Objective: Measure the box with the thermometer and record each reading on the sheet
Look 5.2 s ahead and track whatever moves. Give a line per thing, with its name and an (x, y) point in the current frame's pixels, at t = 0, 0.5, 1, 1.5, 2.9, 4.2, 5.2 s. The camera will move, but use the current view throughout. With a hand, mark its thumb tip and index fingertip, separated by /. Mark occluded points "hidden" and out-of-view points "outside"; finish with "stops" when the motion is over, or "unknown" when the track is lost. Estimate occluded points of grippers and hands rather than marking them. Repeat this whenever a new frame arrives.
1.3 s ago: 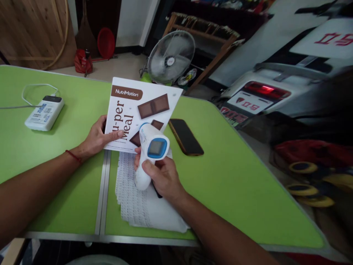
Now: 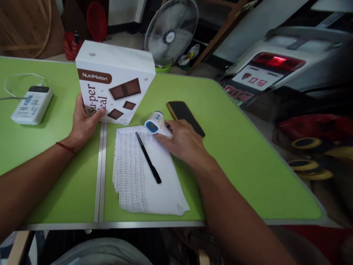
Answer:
white NutriMotion box: (115, 88) (122, 88) stops
black pen: (149, 158) (152, 157) (178, 145) (176, 146) (168, 144) stops
left hand: (108, 108)/(93, 92) (111, 112)/(92, 101) (129, 154)/(125, 136) (127, 156)/(124, 137) (123, 149)/(122, 136) stops
right hand: (154, 134)/(160, 127) (146, 140)/(138, 136) (148, 133)/(144, 135) (142, 141)/(143, 140) (137, 143)/(137, 146) stops

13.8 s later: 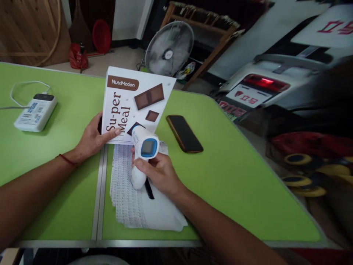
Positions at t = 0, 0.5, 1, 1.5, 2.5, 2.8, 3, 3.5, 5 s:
white NutriMotion box: (136, 106) (135, 106) (135, 106) (136, 106) (121, 98) stops
white and blue infrared thermometer: (142, 152) (143, 153) (144, 153) (143, 154) (155, 141) (154, 138) stops
black pen: (148, 187) (148, 187) (148, 187) (148, 187) (148, 187) (148, 187) (148, 187) (154, 158) (165, 157)
left hand: (124, 130)/(117, 118) (125, 131)/(117, 120) (125, 131)/(116, 120) (124, 131)/(115, 120) (113, 123)/(99, 106) unknown
right hand: (132, 161)/(138, 164) (132, 160)/(137, 164) (132, 161)/(137, 163) (133, 161)/(138, 165) (147, 148)/(153, 146) (151, 144)/(157, 136) (142, 156)/(144, 149) (149, 153)/(145, 143) (140, 152)/(138, 154)

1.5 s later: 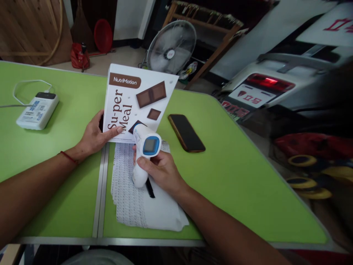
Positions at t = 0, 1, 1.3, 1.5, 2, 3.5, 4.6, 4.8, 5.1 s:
white NutriMotion box: (137, 104) (122, 96) stops
white and blue infrared thermometer: (145, 150) (157, 139) (155, 136) stops
black pen: (149, 186) (149, 186) (149, 186) (149, 186) (155, 156) (166, 155) (168, 156) stops
left hand: (125, 129)/(116, 118) (114, 121)/(100, 105) unknown
right hand: (134, 159)/(139, 163) (149, 146)/(154, 145) (152, 143)/(159, 135) (143, 154)/(145, 147) (151, 151)/(146, 141) (141, 150)/(140, 152) (143, 150)/(142, 153) stops

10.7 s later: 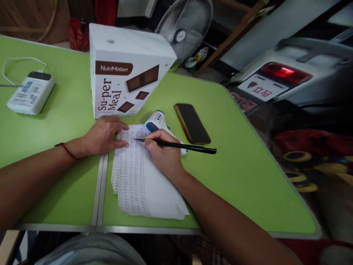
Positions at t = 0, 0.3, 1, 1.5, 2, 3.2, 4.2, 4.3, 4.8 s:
white NutriMotion box: (129, 75) (129, 75) (124, 82) (145, 95) (144, 94) (145, 93) (136, 82) stops
white and blue infrared thermometer: (161, 124) (161, 124) (162, 121) (194, 127) (163, 134) (161, 134) (160, 126) stops
black pen: (177, 146) (150, 156) (152, 158) (152, 158) (152, 158) (152, 158) (152, 158) (152, 158) (160, 151)
left hand: (126, 144)/(126, 131) (123, 119)/(116, 102) (116, 109)/(99, 89) (124, 118)/(116, 104) (125, 119)/(117, 106) (127, 120)/(116, 107) unknown
right hand: (147, 140)/(146, 144) (144, 142)/(131, 139) (159, 134)/(163, 124) (166, 140)/(160, 137) (149, 146)/(144, 145) (147, 146)/(143, 148) (156, 135)/(162, 127) (153, 138)/(156, 130) (156, 143)/(144, 134)

